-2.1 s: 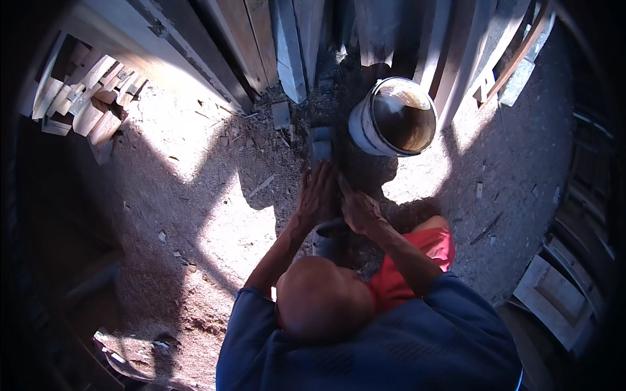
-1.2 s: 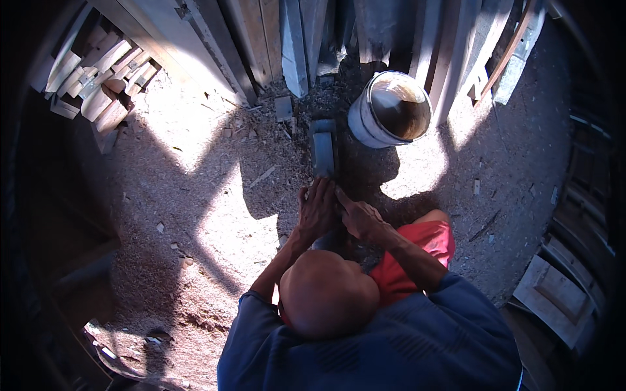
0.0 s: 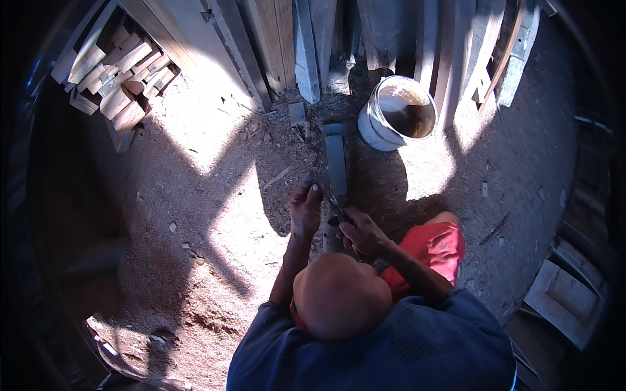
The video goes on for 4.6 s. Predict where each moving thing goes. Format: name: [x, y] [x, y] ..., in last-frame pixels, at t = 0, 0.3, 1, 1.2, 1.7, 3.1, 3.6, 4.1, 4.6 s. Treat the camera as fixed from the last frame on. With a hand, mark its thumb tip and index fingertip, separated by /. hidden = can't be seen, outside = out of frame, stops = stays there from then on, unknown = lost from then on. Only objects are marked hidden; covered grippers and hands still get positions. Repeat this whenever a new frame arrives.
metal chisel with dark handle: [338, 210] [336, 211] [337, 211] [336, 210] [358, 210] [348, 194] [354, 185] [356, 186] [348, 190]
left hand: [312, 186]/[313, 174] [316, 187]/[316, 173] [315, 187]/[318, 174] [314, 185]/[316, 173] [404, 134]/[409, 115] [337, 137]/[310, 114] [331, 153]/[332, 152] [315, 153]/[325, 148] [328, 164]/[328, 144]
right hand: [342, 224]/[337, 220] [340, 225]/[338, 227] [340, 225]/[337, 226] [340, 224]/[336, 224] [358, 222]/[359, 217] [354, 213]/[355, 199] [359, 207]/[359, 184] [361, 206]/[361, 185] [353, 216]/[344, 207]

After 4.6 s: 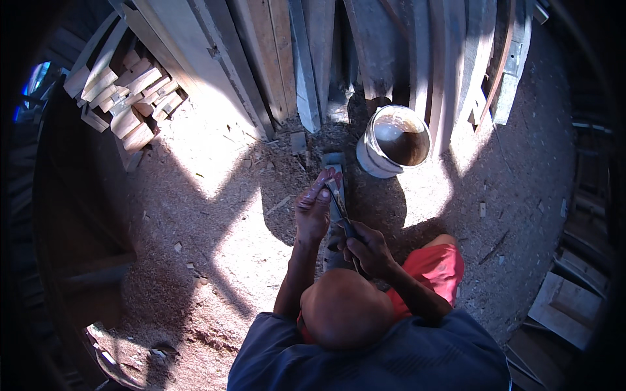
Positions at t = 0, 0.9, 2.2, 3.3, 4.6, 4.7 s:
metal chisel with dark handle: [345, 217] [345, 220] [344, 184] [348, 227] [344, 181] [344, 200]
left hand: [326, 192]/[326, 173] [323, 195]/[320, 171] [339, 196]/[341, 178] [345, 221]/[348, 202] [341, 189]/[343, 170] [342, 206]/[342, 185]
right hand: [350, 241]/[341, 233] [351, 244]/[342, 225] [341, 208]/[345, 180] [349, 240]/[353, 207] [343, 205]/[346, 173] [344, 224]/[348, 192]

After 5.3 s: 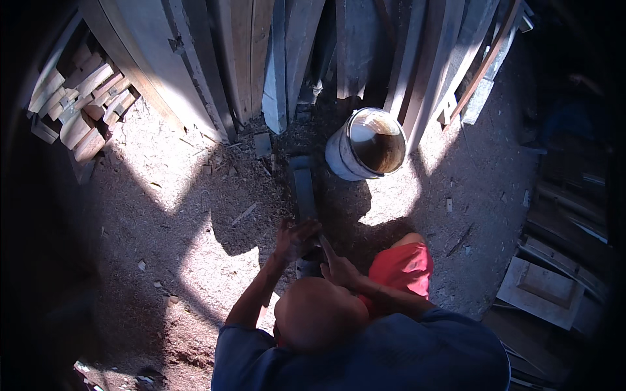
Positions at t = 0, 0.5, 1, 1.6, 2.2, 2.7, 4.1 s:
metal chisel with dark handle: [322, 245] [321, 245] [321, 248] [315, 223] [309, 192] [310, 196] [319, 226]
left hand: [315, 236]/[317, 218] [314, 233]/[316, 215] [313, 230]/[315, 213] [311, 223]/[314, 203] [306, 194]/[307, 177] [306, 196]/[306, 179] [311, 218]/[313, 206]
right hand: [321, 259]/[324, 226] [324, 256]/[322, 224] [321, 256]/[322, 224] [317, 246]/[319, 212] [313, 217]/[312, 187] [313, 218]/[312, 187] [320, 249]/[322, 219]

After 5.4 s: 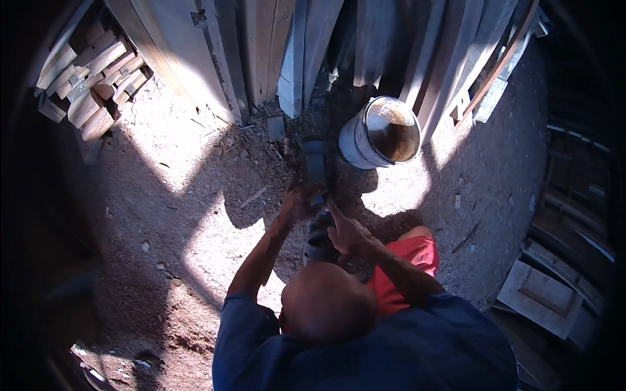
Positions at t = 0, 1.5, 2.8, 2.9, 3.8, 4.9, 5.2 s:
metal chisel with dark handle: [328, 208] [341, 145] [336, 189] [329, 182] [330, 224] stops
left hand: [323, 205]/[323, 190] [309, 138]/[297, 126] [307, 175]/[302, 156] [318, 179]/[318, 155] [326, 228]/[323, 204] [284, 221]/[285, 201] [308, 210]/[306, 209]
right hand: [330, 228]/[330, 199] [344, 175]/[347, 148] [340, 201]/[336, 175] [334, 192]/[332, 165] [340, 240]/[333, 207] [337, 249]/[334, 224] [338, 245]/[337, 230]

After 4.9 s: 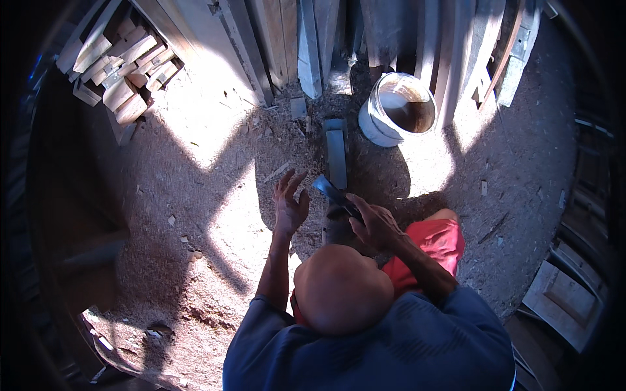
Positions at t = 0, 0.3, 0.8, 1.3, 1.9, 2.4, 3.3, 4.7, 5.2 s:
metal chisel with dark handle: [345, 202] [346, 198] [344, 201] [340, 198] [340, 200] [360, 200] [389, 201] [364, 168] [377, 162]
left hand: [305, 194]/[306, 174] [324, 179]/[323, 178] [304, 178]/[312, 181] [323, 181]/[320, 161] [321, 182]/[323, 163] [342, 157]/[338, 138] [406, 114]/[400, 109] [349, 149]/[343, 133] [343, 147]/[339, 129]
right hand: [354, 222]/[352, 196] [355, 217]/[354, 201] [352, 218]/[350, 204] [346, 221]/[339, 219] [346, 222]/[340, 219] [363, 217]/[359, 210] [391, 214]/[392, 204] [368, 192]/[367, 173] [380, 183]/[387, 165]

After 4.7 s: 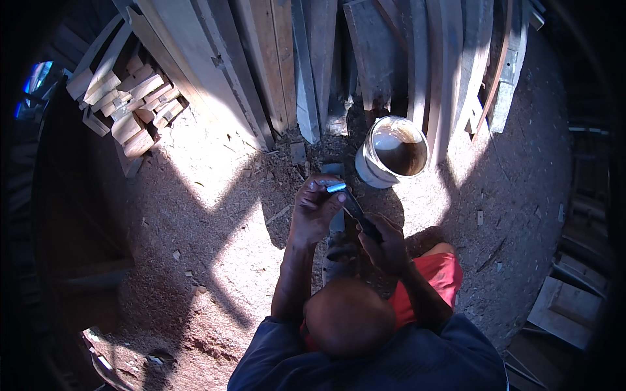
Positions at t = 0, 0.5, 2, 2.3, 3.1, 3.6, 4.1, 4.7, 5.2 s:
metal chisel with dark handle: [357, 214] [370, 208] [361, 220] [356, 222] [350, 216] [343, 200] [348, 221] [346, 236] [347, 234]
left hand: [342, 198]/[337, 184] [337, 197]/[333, 179] [324, 188]/[331, 182] [333, 206]/[336, 196] [314, 205]/[311, 193] [333, 209]/[335, 187] [344, 230]/[340, 207] [344, 251]/[335, 226] [322, 215]/[322, 214]
right hand: [361, 236]/[361, 218] [373, 227]/[379, 210] [367, 237]/[369, 217] [364, 246]/[362, 213] [358, 228]/[353, 203] [347, 215]/[342, 189] [356, 237]/[350, 208] [354, 251]/[346, 225] [348, 248]/[351, 221]

